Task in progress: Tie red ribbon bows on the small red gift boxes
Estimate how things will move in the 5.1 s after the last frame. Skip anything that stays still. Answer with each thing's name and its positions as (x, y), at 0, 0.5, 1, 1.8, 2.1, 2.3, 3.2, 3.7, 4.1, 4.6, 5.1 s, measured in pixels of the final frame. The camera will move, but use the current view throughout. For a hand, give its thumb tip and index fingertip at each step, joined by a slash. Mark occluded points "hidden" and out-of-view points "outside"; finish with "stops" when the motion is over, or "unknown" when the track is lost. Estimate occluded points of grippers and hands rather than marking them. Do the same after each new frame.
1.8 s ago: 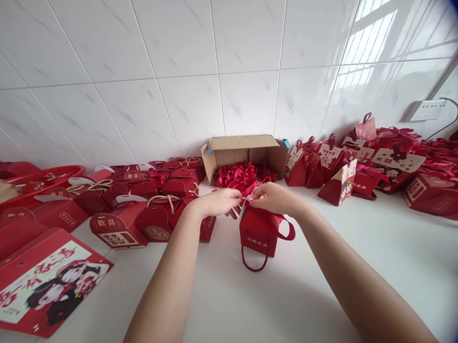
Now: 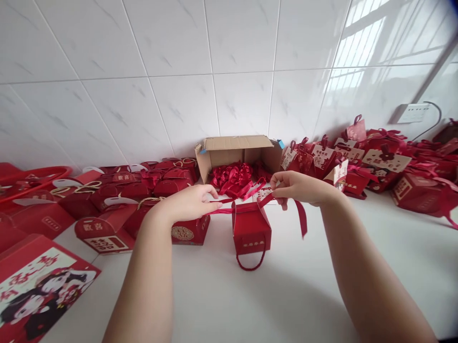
small red gift box with cord handles: (251, 229) (265, 229) (265, 229) (251, 237) (246, 238) (246, 239) (248, 239) (246, 247) (247, 244) (253, 249) (251, 252)
red satin ribbon: (262, 202) (241, 208) (242, 213) (228, 201) (222, 197) (222, 195) (222, 189) (218, 195) (220, 192) (221, 190) (251, 160)
left hand: (226, 204)/(219, 204) (204, 195)/(182, 209) (179, 214)/(188, 209) (201, 164)/(203, 155) (209, 159)/(207, 151) (213, 158)/(205, 147) (212, 150)/(211, 148) (207, 148)/(204, 148) (203, 144)/(201, 145) (202, 147)/(199, 147) (248, 167)/(235, 160)
right hand: (274, 196)/(277, 193) (282, 185)/(281, 182) (282, 174)/(278, 172) (282, 157)/(282, 165) (278, 151)/(280, 161) (278, 150)/(282, 159) (283, 148)/(284, 154) (284, 145)/(285, 160) (290, 144)/(290, 156) (295, 141)/(295, 147) (261, 168)/(256, 163)

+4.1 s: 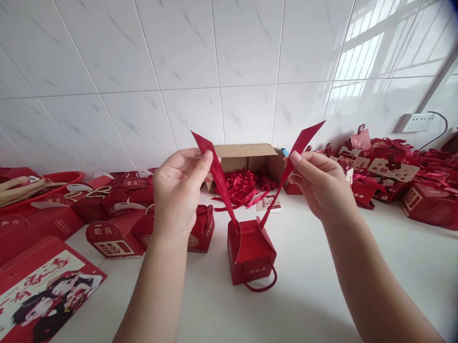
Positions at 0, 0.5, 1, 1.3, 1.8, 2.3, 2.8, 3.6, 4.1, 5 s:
small red gift box with cord handles: (251, 252) (257, 258) (255, 260) (255, 260) (255, 260) (255, 260) (257, 268) (257, 269) (257, 274) (264, 285)
red satin ribbon: (227, 199) (228, 197) (257, 170) (256, 177) (244, 190) (253, 202) (255, 242) (254, 244) (253, 249) (267, 237)
left hand: (212, 154)/(210, 155) (212, 157)/(209, 157) (254, 176)/(241, 170) (258, 182)/(247, 176) (242, 169)/(244, 176) (214, 188)/(203, 157) (168, 256)/(178, 243) (242, 251)/(232, 239) (245, 256)/(222, 262) (253, 231)/(244, 218)
right hand: (293, 155)/(293, 166) (298, 152)/(298, 158) (266, 177)/(261, 172) (263, 179)/(249, 183) (270, 184)/(252, 188) (300, 188)/(296, 200) (332, 245)/(332, 251) (268, 238)/(264, 229) (270, 242)/(288, 254) (281, 239)/(280, 246)

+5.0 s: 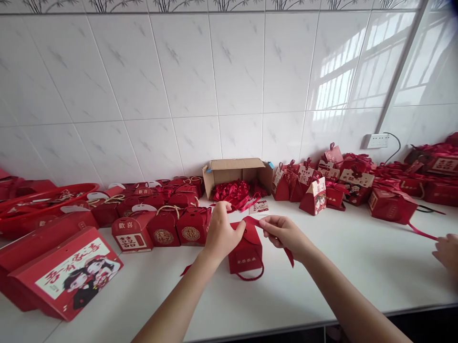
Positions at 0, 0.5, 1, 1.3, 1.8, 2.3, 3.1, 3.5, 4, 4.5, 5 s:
small red gift box with cord handles: (246, 251) (246, 250) (246, 251) (245, 252) (242, 253) (240, 255) (238, 261) (239, 260) (238, 273) stops
red satin ribbon: (250, 222) (244, 228) (243, 230) (241, 226) (239, 222) (240, 226) (237, 234) (238, 230) (241, 248) (237, 251) (235, 252)
left hand: (241, 219)/(234, 210) (236, 221)/(232, 220) (237, 229)/(226, 240) (231, 220)/(236, 226) (237, 207)/(241, 205) (237, 230)/(234, 230) (238, 228)/(233, 228) (237, 236)/(237, 237) (236, 241)/(238, 243) (233, 247)/(237, 248) (231, 249)/(235, 250)
right hand: (258, 221)/(259, 229) (248, 222)/(246, 227) (247, 227)/(245, 232) (245, 230)/(242, 235) (239, 226)/(244, 241) (241, 225)/(242, 222) (237, 231)/(237, 243) (239, 230)/(236, 242) (251, 246)/(244, 235) (250, 261)/(249, 243) (250, 247)/(234, 249)

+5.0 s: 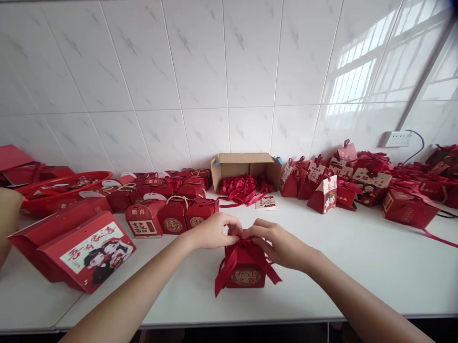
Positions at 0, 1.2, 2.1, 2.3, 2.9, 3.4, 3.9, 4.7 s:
red satin ribbon: (243, 242) (243, 240) (242, 240) (243, 239) (252, 240) stops
left hand: (239, 239)/(243, 241) (245, 237)/(237, 242) (254, 240)/(241, 244) (252, 244)/(245, 242) (255, 238)/(237, 241) (251, 241)/(243, 238) (255, 242)/(244, 243) (256, 243)/(247, 242)
right hand: (257, 239)/(242, 240) (252, 251)/(237, 257) (257, 251)/(238, 257) (257, 250)/(240, 257) (259, 231)/(263, 228) (261, 231)/(258, 226) (257, 227)/(260, 236) (266, 232)/(261, 224)

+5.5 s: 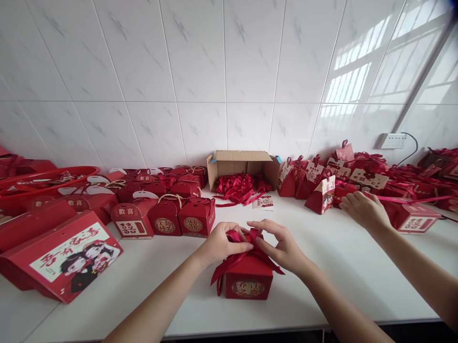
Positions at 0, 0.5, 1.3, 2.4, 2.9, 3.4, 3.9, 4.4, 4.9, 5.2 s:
small red gift box with cord handles: (248, 273) (249, 275) (250, 276) (282, 239) (314, 205) stops
red satin ribbon: (253, 244) (255, 245) (255, 247) (289, 223) (322, 193) stops
small red gift box with cord handles: (197, 217) (197, 217) (197, 217) (197, 217) (197, 217) (198, 216) (237, 240) (238, 240) (235, 244) (235, 243)
left hand: (255, 247)/(245, 245) (255, 246)/(241, 247) (255, 253)/(238, 249) (228, 222)/(229, 221) (231, 230)/(227, 219) (209, 218)/(198, 210) (228, 230)/(230, 221) (224, 223)/(217, 240) (225, 232)/(231, 217) (229, 237)/(233, 227)
right hand: (257, 238)/(248, 228) (259, 237)/(259, 236) (259, 231)/(256, 228) (288, 256)/(316, 229) (301, 260)/(306, 246) (301, 261)/(307, 247) (301, 261)/(307, 247) (302, 260)/(307, 247) (260, 234)/(255, 234) (268, 216)/(272, 226)

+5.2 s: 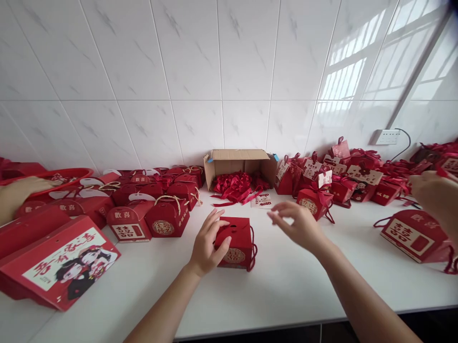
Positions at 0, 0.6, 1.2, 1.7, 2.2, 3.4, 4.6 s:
small red gift box with cord handles: (234, 243) (238, 238) (241, 232) (240, 233) (239, 232) (237, 226) (241, 233)
red satin ribbon: hidden (246, 197) (312, 210) (281, 232) (276, 233) (257, 197) (258, 231)
left hand: (228, 237)/(231, 226) (230, 236)/(230, 223) (238, 234)/(236, 231) (241, 225)/(235, 219) (243, 216)/(242, 217) (229, 211)/(228, 208) (232, 206)/(229, 213)
right hand: (267, 215)/(271, 224) (246, 201)/(246, 197) (296, 169)/(293, 167) (251, 208)/(242, 204) (248, 211)/(239, 207) (273, 162)/(271, 173) (236, 211)/(243, 216)

